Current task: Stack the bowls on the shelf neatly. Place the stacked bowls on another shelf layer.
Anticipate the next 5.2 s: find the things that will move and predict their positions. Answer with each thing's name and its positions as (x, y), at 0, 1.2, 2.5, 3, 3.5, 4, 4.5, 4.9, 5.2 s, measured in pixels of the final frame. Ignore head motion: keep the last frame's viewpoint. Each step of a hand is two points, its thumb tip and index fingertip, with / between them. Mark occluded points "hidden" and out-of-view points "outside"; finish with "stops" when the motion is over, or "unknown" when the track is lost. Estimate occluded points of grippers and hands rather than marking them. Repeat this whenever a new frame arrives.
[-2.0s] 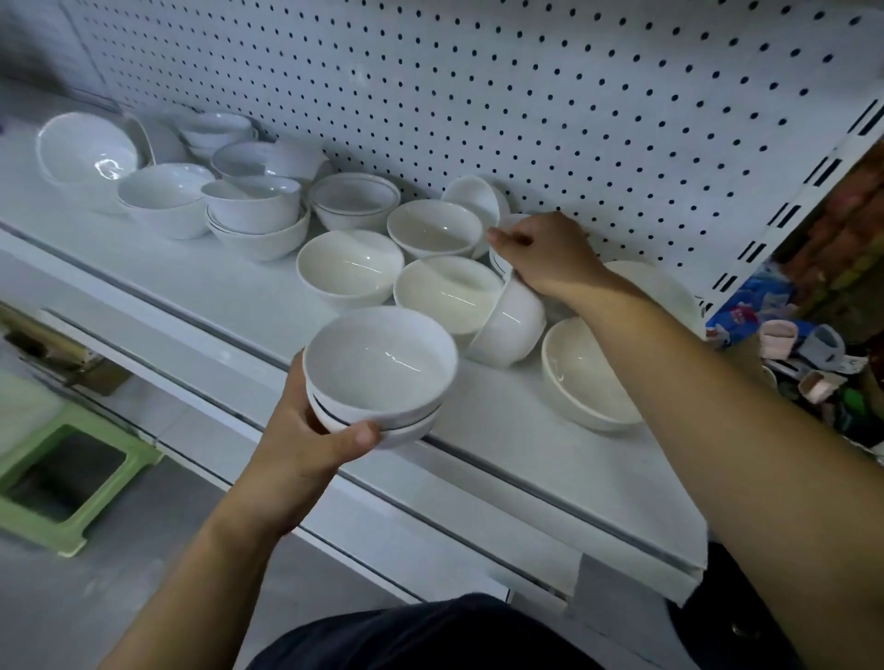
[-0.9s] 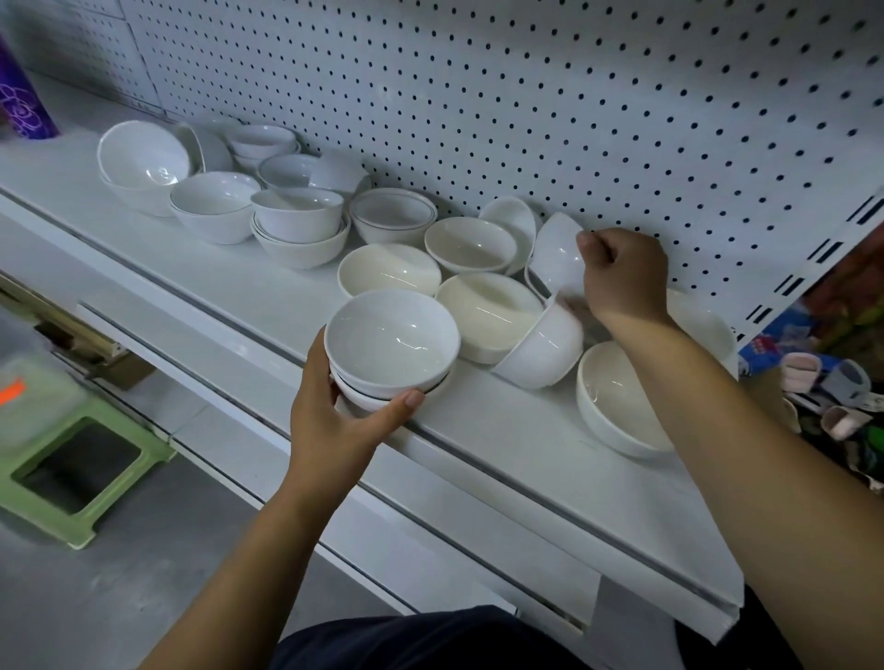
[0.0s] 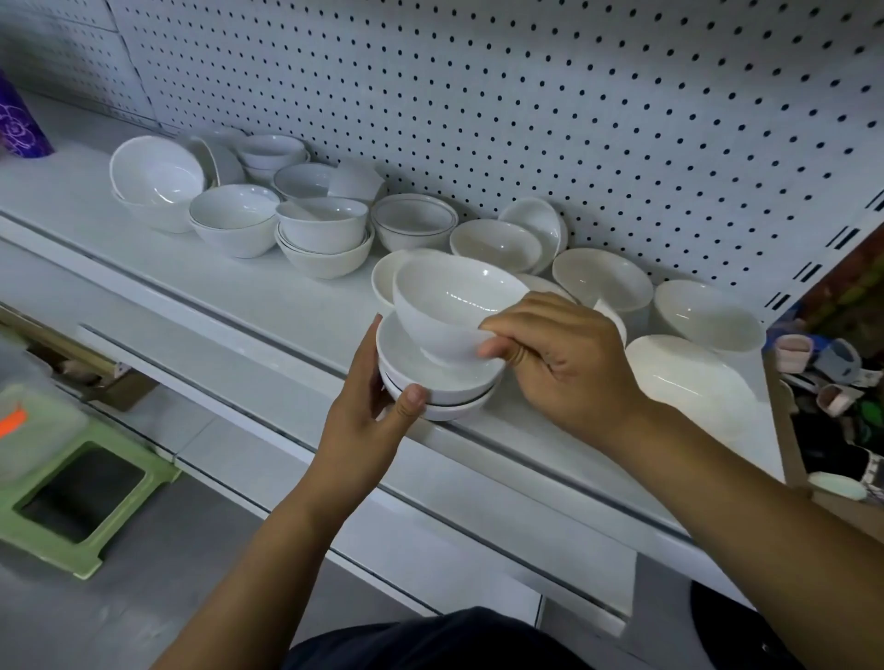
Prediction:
stack of two white bowls: (437, 378) (420, 379) outside hidden hidden hidden hidden hidden hidden
small white bowl: (457, 305) (426, 329) outside hidden hidden hidden hidden hidden hidden
left hand: (427, 380)/(393, 313) (399, 352)/(389, 273) outside unknown
right hand: (487, 327)/(487, 334) (420, 417)/(501, 350) outside unknown

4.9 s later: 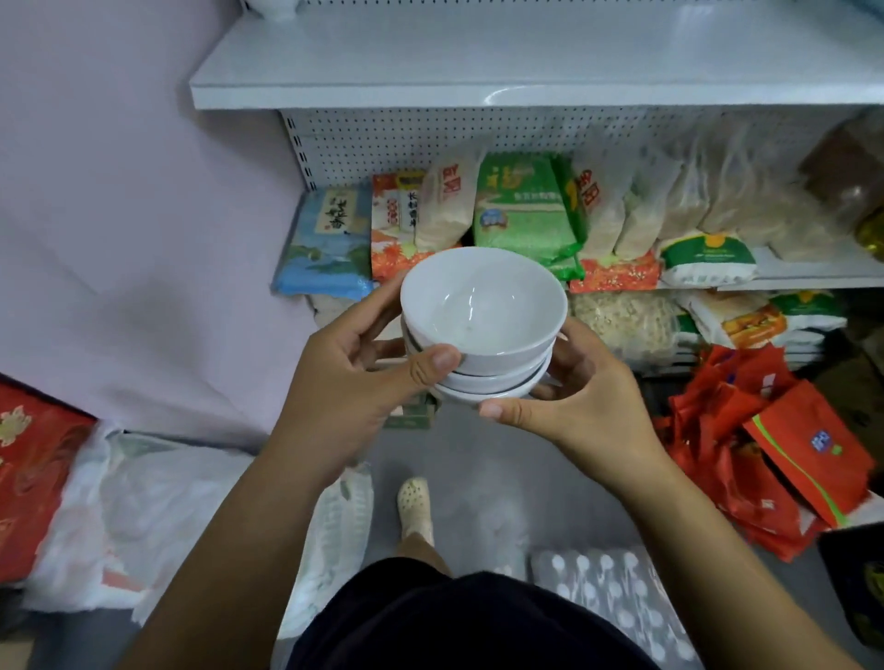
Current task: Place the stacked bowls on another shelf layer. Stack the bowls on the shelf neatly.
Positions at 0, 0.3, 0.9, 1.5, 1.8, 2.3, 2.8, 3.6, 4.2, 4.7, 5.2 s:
stack of two white bowls: (479, 370) (408, 161) (372, 1) (373, 12) (374, 13) (370, 13) outside outside outside outside hidden
small white bowl: (483, 309) (403, 78) outside outside outside outside outside outside outside outside hidden
left hand: (456, 361)/(422, 269) (395, 151)/(377, 88) outside (350, 1)/outside outside (300, 41)/(268, 42) (295, 50)/(271, 61) (289, 50)/(271, 59) (298, 44)/(277, 51) (263, 186)/(226, 175) (223, 591)/(142, 645)
right hand: (486, 414)/(522, 308) (425, 226)/(466, 144) (381, 49)/outside (376, 47)/(390, 1) (376, 47)/outside (366, 47)/outside (332, 15)/outside (326, 3)/outside (355, 51)/(363, 12) (301, 151)/(275, 119) (232, 473)/(120, 469)

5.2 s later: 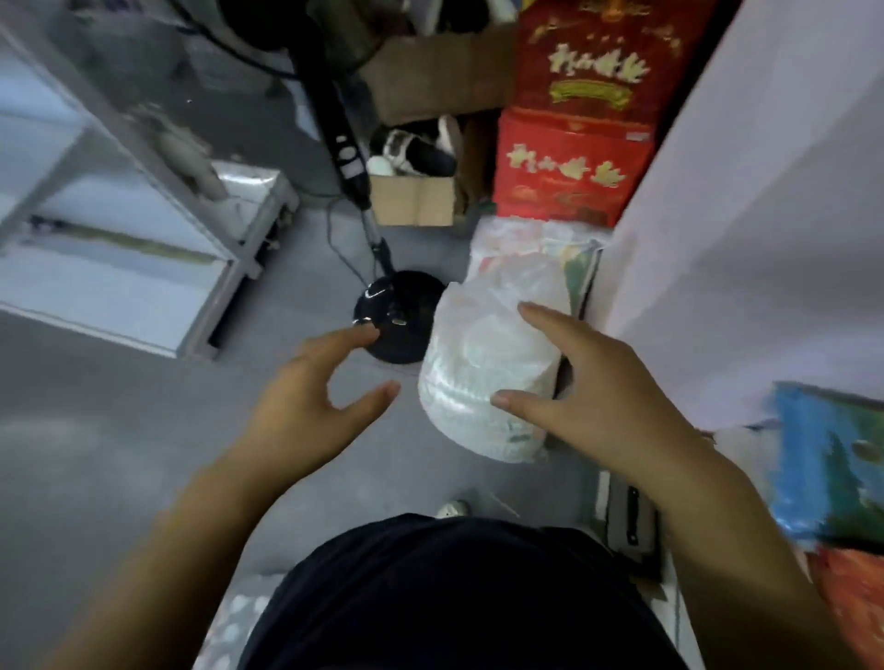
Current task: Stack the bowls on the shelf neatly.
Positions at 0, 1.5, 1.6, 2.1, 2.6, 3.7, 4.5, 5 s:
left hand: (395, 387)/(381, 329) outside outside outside outside outside outside outside
right hand: (494, 395)/(518, 295) outside outside outside outside outside outside outside

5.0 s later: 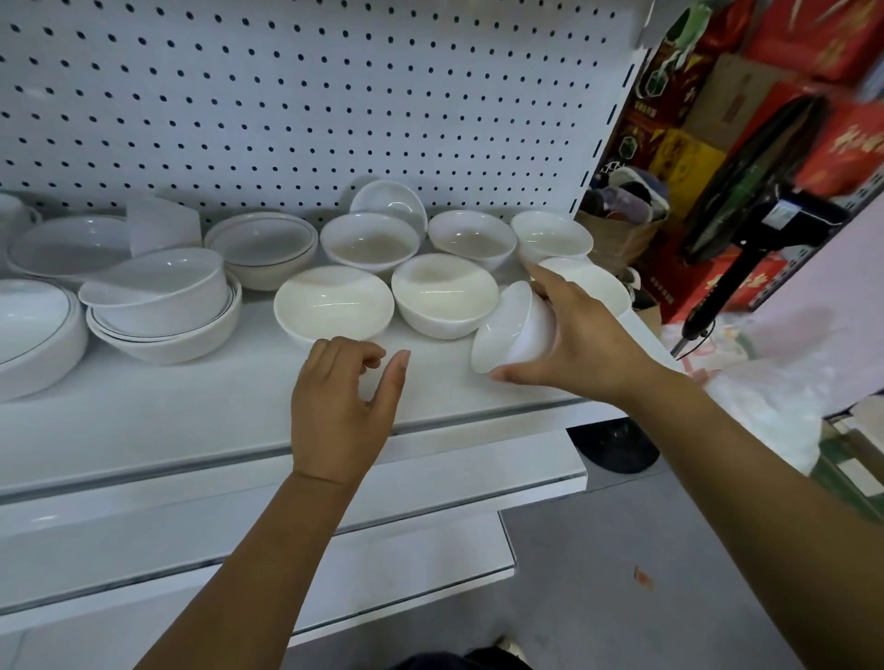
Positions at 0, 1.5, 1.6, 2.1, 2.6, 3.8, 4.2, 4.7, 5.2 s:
small white bowl: (514, 330) (433, 367) (429, 367) (426, 362) (422, 364) (420, 372) (423, 385) (361, 426) (223, 435)
small white bowl: (388, 207) (388, 207) (388, 207) (387, 210) (391, 203) (445, 316) (421, 345) (359, 377) (214, 382)
left hand: (400, 355)/(378, 360) (446, 418)/(399, 361) (445, 419)/(396, 364) (432, 413)/(389, 333) (423, 419)/(386, 334) (445, 416)/(376, 321) (445, 413)/(384, 326) (377, 452)/(315, 362) (240, 452)/(173, 371)
right hand: (496, 378)/(526, 264) (475, 280)/(471, 269) (457, 246)/(454, 244) (398, 201)/(425, 217) (395, 206)/(405, 196) (495, 268)/(495, 318) (471, 302)/(483, 355) (408, 338)/(421, 370) (263, 332)/(286, 376)

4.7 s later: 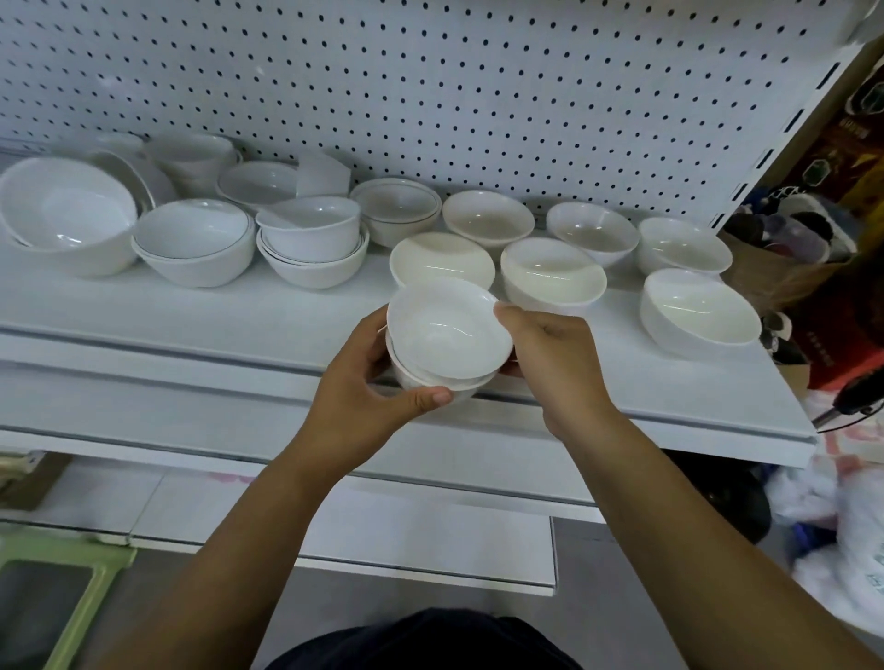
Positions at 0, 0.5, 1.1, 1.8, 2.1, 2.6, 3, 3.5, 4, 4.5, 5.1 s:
small white bowl: (439, 373) (330, 347) (330, 328) (333, 328) (335, 335) (336, 342) (338, 340) (337, 332) (232, 334) (58, 323) outside
small white bowl: (447, 333) (323, 305) (322, 293) (324, 290) (327, 302) (329, 317) (331, 316) (331, 309) (222, 312) (40, 298) outside
small white bowl: (309, 228) (309, 228) (309, 228) (299, 205) (324, 256) (323, 283) (324, 279) (324, 283) (221, 289) (42, 271) outside
left hand: (447, 398)/(414, 308) (339, 363)/(305, 288) (344, 336)/(295, 266) (338, 323)/(296, 266) (333, 318)/(300, 270) (337, 319)/(303, 272) (318, 298)/(296, 264) (349, 335)/(298, 267) (252, 330)/(186, 272) (80, 313)/(10, 260) outside
right hand: (501, 308)/(506, 343) (378, 272)/(387, 315) (326, 234)/(328, 218) (333, 192)/(328, 188) (366, 251)/(364, 250) (365, 291)/(362, 295) (363, 277)/(350, 251) (300, 186)/(296, 184) (234, 186)/(241, 192) (130, 170)/(137, 164) (92, 144)/(108, 151)

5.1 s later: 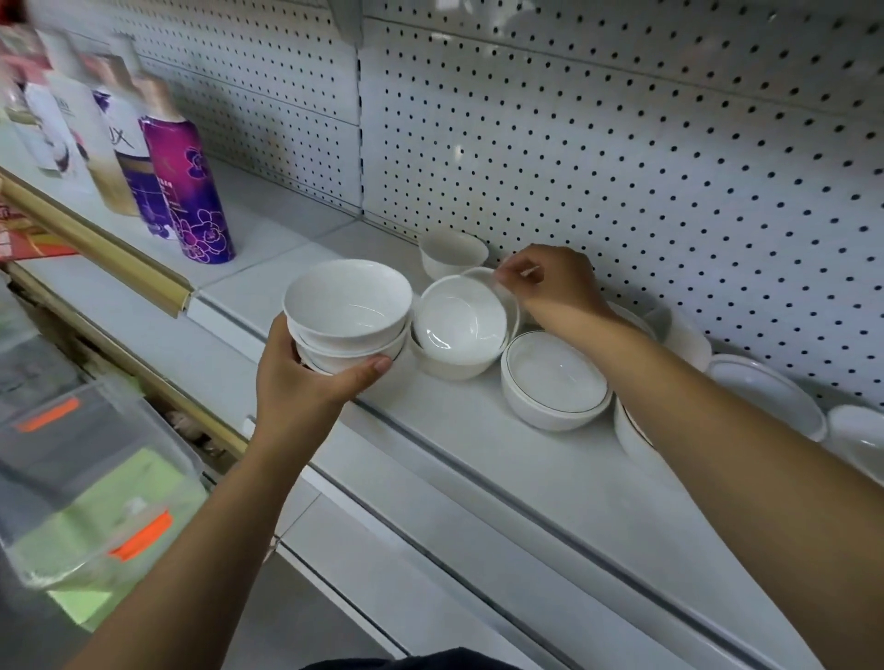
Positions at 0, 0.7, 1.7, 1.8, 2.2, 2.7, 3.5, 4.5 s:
small white bowl: (349, 359) (345, 334) (354, 333) (355, 333) (351, 333) (352, 337) (353, 332) (357, 328)
small white bowl: (348, 338) (344, 314) (354, 313) (355, 313) (351, 313) (353, 317) (353, 313) (357, 307)
small white bowl: (348, 305) (346, 287) (356, 285) (357, 284) (352, 286) (355, 294) (354, 292) (358, 286)
small white bowl: (496, 296) (497, 294) (483, 234) (473, 214) (374, 234) (365, 266) (357, 264) (361, 259)
left hand: (389, 350)/(324, 291) (368, 326)/(323, 280) (375, 327)/(341, 274) (375, 327)/(342, 274) (338, 296)/(330, 263) (350, 307)/(322, 263) (373, 283)/(319, 243) (368, 281)/(326, 243)
right hand: (497, 271)/(500, 275) (497, 278)/(516, 287) (514, 194)/(516, 214) (511, 179)/(517, 210) (410, 207)/(418, 224) (394, 234)/(402, 246) (465, 291)/(459, 277) (515, 260)/(531, 275)

